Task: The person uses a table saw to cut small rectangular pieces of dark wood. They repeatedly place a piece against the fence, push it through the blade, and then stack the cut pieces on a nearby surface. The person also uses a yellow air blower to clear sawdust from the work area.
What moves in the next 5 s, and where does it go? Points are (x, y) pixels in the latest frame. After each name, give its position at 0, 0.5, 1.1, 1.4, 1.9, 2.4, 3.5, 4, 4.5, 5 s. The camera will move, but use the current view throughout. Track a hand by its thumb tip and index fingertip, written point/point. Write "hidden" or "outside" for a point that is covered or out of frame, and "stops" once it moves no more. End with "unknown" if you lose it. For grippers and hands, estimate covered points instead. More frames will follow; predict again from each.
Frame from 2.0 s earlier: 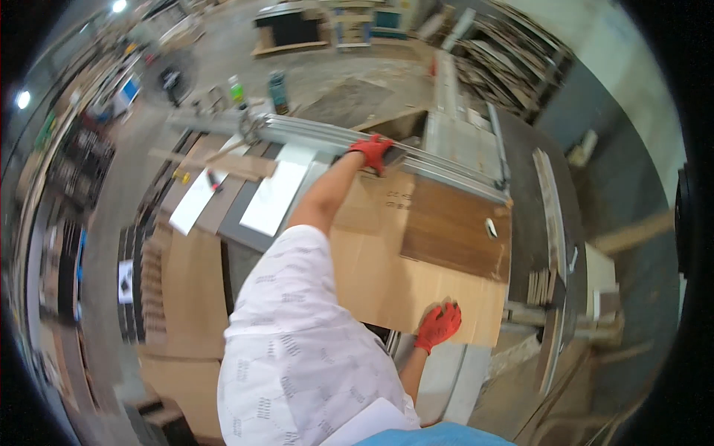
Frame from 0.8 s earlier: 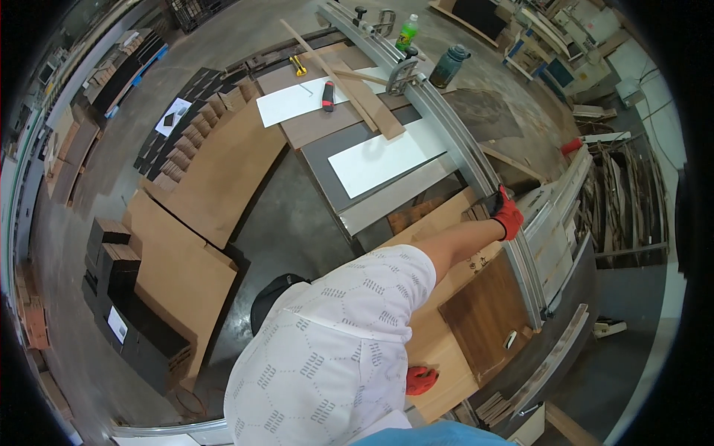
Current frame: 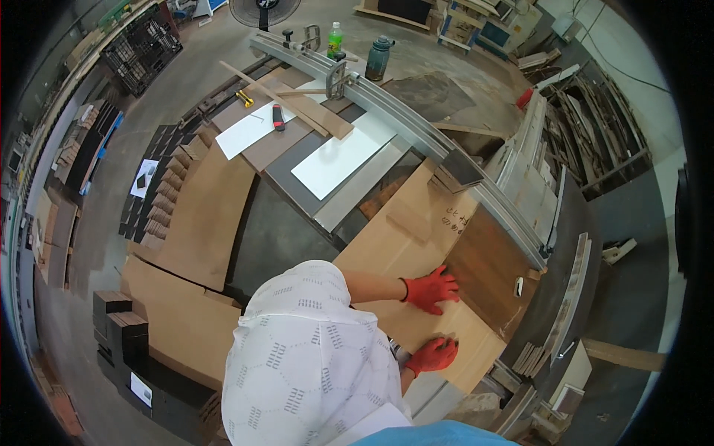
small black rectangular wood panel: hidden hidden hidden hidden hidden hidden hidden outside outside (321, 430)
left hand: (442, 313)/(458, 298) (429, 313)/(441, 304) (427, 298)/(441, 291) (429, 299)/(442, 292) (424, 300)/(438, 292) (426, 301)/(438, 294) (435, 302)/(445, 295) (398, 313)/(411, 306) (285, 331)/(305, 328) (297, 374)/(325, 375)
right hand: (445, 341)/(449, 340) (438, 336)/(446, 336) (418, 362)/(425, 360) outside outside outside outside outside outside outside

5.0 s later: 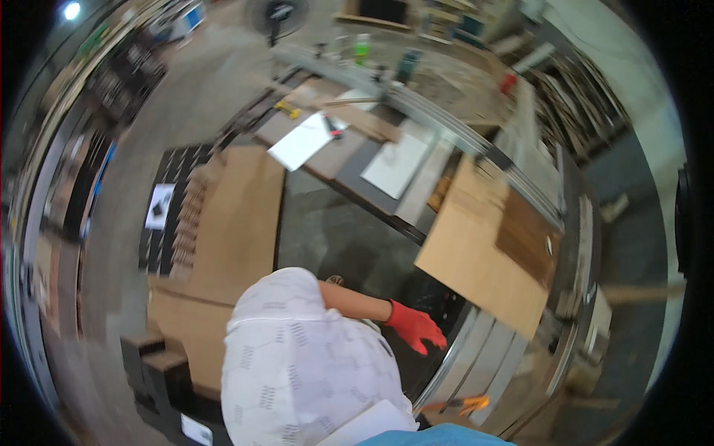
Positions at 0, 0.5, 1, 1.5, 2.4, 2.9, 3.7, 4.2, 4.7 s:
small black rectangular wood panel: (448, 398) (458, 244) (371, 239) (300, 266) (232, 225) (280, 232) (296, 248) (323, 252) (269, 222)
left hand: (421, 354)/(443, 347) (440, 267)/(449, 195) (364, 226)/(339, 199) (284, 252)/(256, 241) (230, 322)/(230, 324) (242, 338)/(249, 339) (278, 353)/(279, 354) (271, 346)/(275, 348) (281, 249)/(275, 225)
right hand: (471, 418)/(492, 420) (460, 277)/(477, 248) (396, 273)/(378, 232) (332, 293)/(307, 265) (247, 237)/(243, 214) (278, 242)/(292, 236) (310, 257)/(318, 256) (323, 262)/(331, 257) (294, 256)/(295, 218)

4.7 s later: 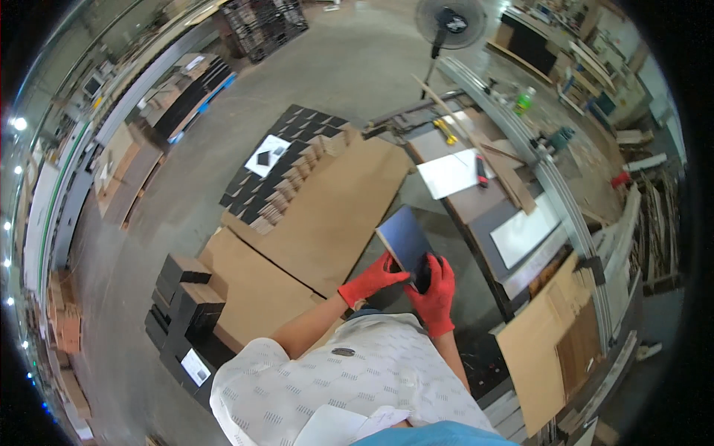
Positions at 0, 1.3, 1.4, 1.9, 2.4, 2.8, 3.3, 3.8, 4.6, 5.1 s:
small black rectangular wood panel: (408, 245) (533, 349) (530, 356) (509, 404) (517, 399) (515, 420) (574, 388) (581, 378) (596, 377) (591, 378)
sliding saw table with wooden jig and metal fence: (554, 346) (554, 346) (554, 346) (554, 346) (554, 346) (536, 356) (547, 354) (552, 354) (552, 354) (536, 349)
left hand: (408, 276)/(410, 250) (548, 334)/(555, 329) (547, 346)/(556, 341) (539, 357)/(545, 355) (581, 330)/(589, 321) (598, 312)/(598, 299) (595, 326)/(603, 309) (576, 382)/(590, 363) stops
right hand: (413, 286)/(435, 256) (536, 360)/(539, 360) (532, 370)/(534, 370) (507, 423)/(506, 417) (512, 416)/(512, 411) (514, 435)/(514, 431) (577, 399)/(576, 398) (578, 386)/(574, 389) (598, 365)/(605, 369) (595, 301)/(602, 301)

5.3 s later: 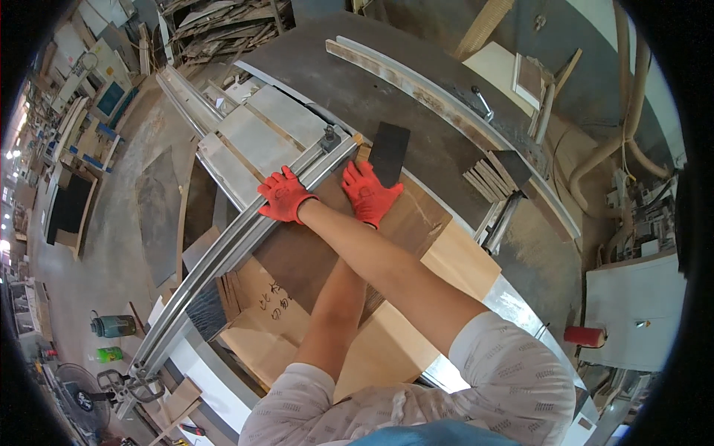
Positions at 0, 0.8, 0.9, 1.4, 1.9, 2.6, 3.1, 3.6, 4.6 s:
small black rectangular wood panel: (388, 154) (377, 141) (377, 141) (374, 138) (377, 141) (374, 137) (382, 148) (398, 159) (201, 300)
sliding saw table with wooden jig and metal fence: (355, 308) (353, 296) (355, 295) (352, 292) (353, 290) (357, 288) (359, 302) (364, 306) (353, 303)
left hand: (399, 183)/(367, 162) (389, 167)/(357, 148) (388, 166)/(356, 148) (385, 163)/(355, 147) (384, 161)/(355, 146) (391, 162)/(357, 144) (398, 165)/(364, 147) (413, 180)/(377, 157) (213, 327)/(178, 299)
right hand: (262, 213)/(263, 191) (259, 198)/(259, 178) (259, 197)/(259, 177) (259, 194)/(260, 176) (260, 192)/(261, 175) (266, 189)/(266, 171) (266, 189)/(266, 171) (414, 258)/(417, 237) (454, 312)/(459, 300)

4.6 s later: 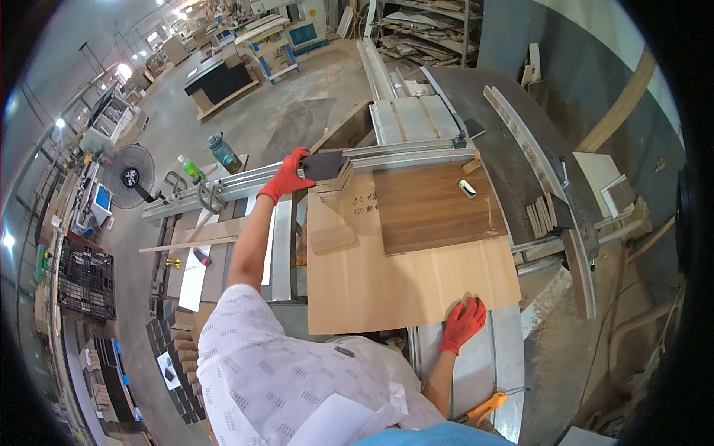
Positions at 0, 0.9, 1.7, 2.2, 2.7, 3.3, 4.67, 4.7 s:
left hand: (313, 185)/(310, 153) (324, 188)/(332, 152) (319, 187)/(309, 143) (296, 173)/(303, 162) (308, 184)/(310, 183) (301, 197)/(301, 192) (420, 316)/(428, 312) (421, 315)/(430, 312)
right hand: (462, 305)/(471, 298) (463, 304)/(472, 298) (464, 305)/(473, 298) (411, 205)/(407, 196) (347, 159)/(341, 165) (369, 160)/(366, 153) outside outside

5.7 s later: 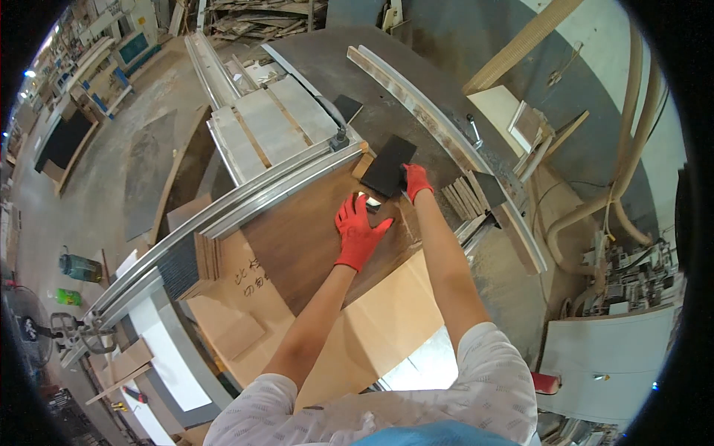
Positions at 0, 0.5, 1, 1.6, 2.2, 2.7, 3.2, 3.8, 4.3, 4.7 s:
small black rectangular wood panel: (388, 166) (380, 170) (387, 169) (370, 160) (364, 153) (360, 150) (358, 148) (356, 148) (358, 148) (361, 155)
sliding saw table with wooden jig and metal fence: (321, 309) (321, 309) (321, 309) (313, 312) (315, 304) (318, 299) (318, 294) (318, 290) (320, 286) (323, 298)
left hand: (382, 219)/(360, 196) (385, 198)/(357, 178) (383, 191)/(360, 167) (378, 187)/(354, 164) (371, 179)/(347, 157) (368, 176)/(343, 154) (366, 173)/(341, 152) (363, 171)/(340, 152) (365, 170)/(341, 151) (370, 171)/(343, 148)
right hand: (393, 166)/(396, 165) (390, 175)/(394, 177) (388, 172)/(399, 169) (251, 192)/(250, 171) (248, 188)/(249, 169) (248, 184)/(249, 167) (249, 182)/(250, 165) (248, 182)/(249, 165) (250, 180)/(250, 162) (336, 119)/(324, 103)

